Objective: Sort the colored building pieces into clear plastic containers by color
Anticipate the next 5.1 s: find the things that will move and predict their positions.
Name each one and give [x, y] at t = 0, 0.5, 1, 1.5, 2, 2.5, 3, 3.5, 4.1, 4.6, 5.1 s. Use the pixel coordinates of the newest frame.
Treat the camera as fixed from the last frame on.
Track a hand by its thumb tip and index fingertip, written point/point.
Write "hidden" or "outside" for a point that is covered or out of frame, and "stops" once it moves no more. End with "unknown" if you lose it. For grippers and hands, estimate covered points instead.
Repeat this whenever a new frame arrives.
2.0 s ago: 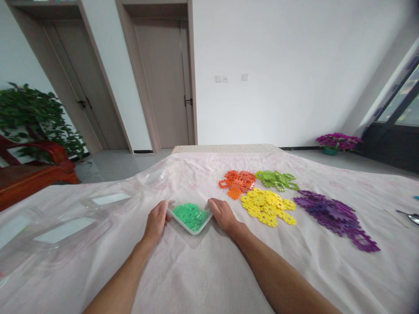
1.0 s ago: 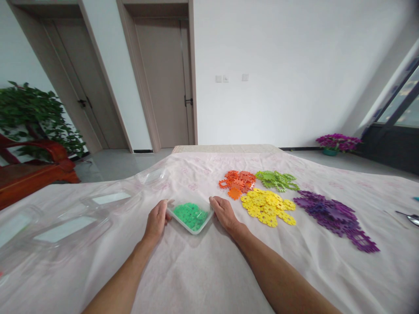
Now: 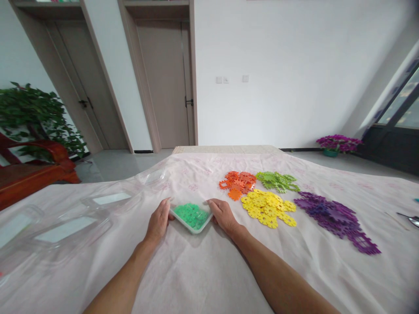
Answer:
clear container of green pieces: [192, 215] [192, 215] [193, 216] [196, 212] [197, 203] [198, 189] [202, 180] stops
clear plastic container: [154, 181] [154, 181] [154, 181] [154, 181] [154, 181] [154, 181] [154, 181] [154, 181] [153, 180] [176, 191] [200, 203]
left hand: [169, 203]/[172, 200] [170, 204]/[172, 196] [190, 231]/[191, 205] [197, 221]/[192, 201] [196, 209]/[192, 195] [199, 194]/[195, 183] [198, 187]/[200, 175] [175, 187]/[178, 178] [160, 187]/[161, 184] [178, 204]/[182, 200] [204, 219]/[209, 201]
right hand: [209, 201]/[203, 207] [210, 198]/[206, 207] [212, 196]/[206, 204] [220, 192]/[213, 198] [226, 190]/[220, 193] [223, 191]/[218, 195] [223, 194]/[216, 196] [222, 194]/[216, 196] [221, 194]/[216, 196] [221, 195]/[216, 196] [208, 205]/[206, 196]

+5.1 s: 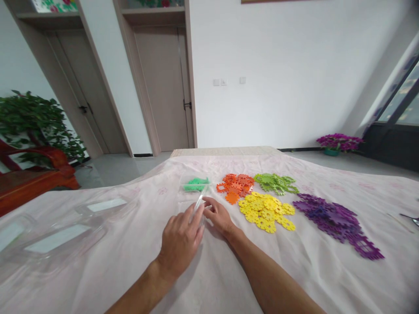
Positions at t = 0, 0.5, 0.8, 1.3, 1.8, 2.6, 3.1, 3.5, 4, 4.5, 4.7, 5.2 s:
clear plastic container: [192, 210] [195, 221] [207, 231] [207, 231] [207, 231] [225, 229] stops
clear lid with red label: hidden [157, 199] [160, 208] [167, 209] [169, 213] stops
yellow gear piece: hidden hidden hidden hidden hidden [265, 206] [222, 229] stops
yellow gear piece: hidden hidden hidden hidden hidden hidden hidden hidden [257, 206] [231, 228] stops
left hand: [199, 225]/[204, 206] [149, 201]/[142, 192] [149, 207]/[140, 202] [170, 209]/[172, 203] [188, 218]/[193, 215] [198, 221]/[197, 211] stops
right hand: [204, 210]/[203, 200] [211, 213]/[203, 202] [219, 211]/[208, 203] [259, 189]/[263, 184] [256, 204]/[257, 199] [256, 202]/[256, 200] [247, 203]/[243, 201] [248, 211]/[251, 208] [251, 203]/[254, 205] [249, 201]/[248, 201] [256, 204]/[259, 198] [259, 204]/[261, 206]

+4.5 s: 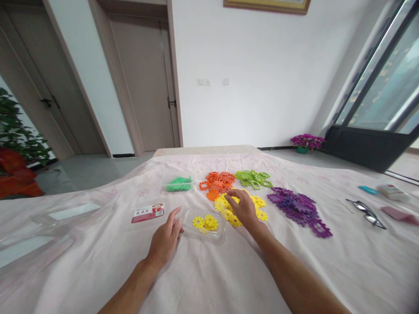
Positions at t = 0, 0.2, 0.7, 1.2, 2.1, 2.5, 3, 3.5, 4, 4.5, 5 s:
yellow gear piece: hidden hidden [240, 199] [226, 197] [196, 216] [196, 216] [196, 216] hidden hidden hidden hidden
yellow gear piece: hidden hidden hidden hidden hidden [228, 203] [213, 205] [206, 218] hidden hidden hidden
right hand: [227, 196]/[227, 196] [234, 199]/[238, 193] [237, 199]/[239, 200] [222, 197]/[226, 200] [228, 206]/[230, 202] [231, 203]/[231, 201] [220, 197]/[220, 198] [220, 207]/[219, 198] [225, 202]/[224, 202] [225, 196]/[222, 195] [234, 231]/[226, 213]

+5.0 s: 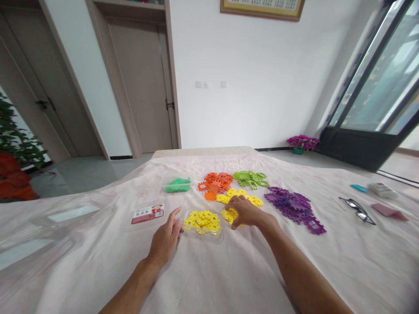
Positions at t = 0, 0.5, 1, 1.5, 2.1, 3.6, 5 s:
right hand: [233, 230]/[225, 212] [230, 224]/[230, 212] [231, 223]/[222, 208] [229, 203]/[226, 203] [237, 213]/[234, 202] [222, 201]/[221, 198] [235, 216]/[234, 208]

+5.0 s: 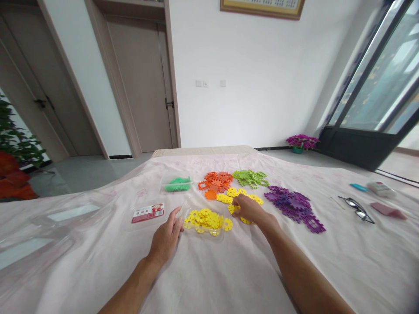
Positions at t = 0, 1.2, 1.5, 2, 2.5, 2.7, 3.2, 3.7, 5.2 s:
yellow gear piece: [227, 224] [227, 224] [227, 224] [230, 210] hidden hidden hidden hidden hidden
right hand: [235, 215]/[234, 207] [222, 201]/[223, 202] [230, 213]/[228, 210] [231, 214]/[233, 213] [227, 198]/[225, 197] [229, 203]/[224, 195] [226, 207]/[219, 197] [221, 206]/[217, 201] [211, 205]/[211, 201]

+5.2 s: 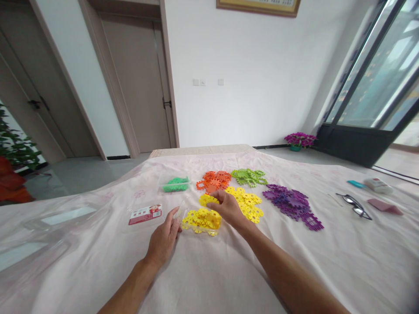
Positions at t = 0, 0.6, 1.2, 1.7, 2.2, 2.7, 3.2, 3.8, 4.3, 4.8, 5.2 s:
yellow gear piece: [208, 201] [204, 214] hidden hidden hidden hidden hidden hidden hidden hidden hidden
yellow gear piece: hidden [229, 203] [230, 203] [215, 201] hidden hidden hidden hidden hidden hidden hidden
right hand: [209, 204]/[209, 200] [234, 196]/[231, 189] [230, 206]/[229, 202] [220, 195]/[216, 191] [257, 208]/[259, 204] [249, 220]/[249, 212] [249, 205]/[250, 202] [248, 194]/[249, 189] [248, 197]/[248, 196] [251, 205]/[250, 202] [252, 207]/[252, 203]

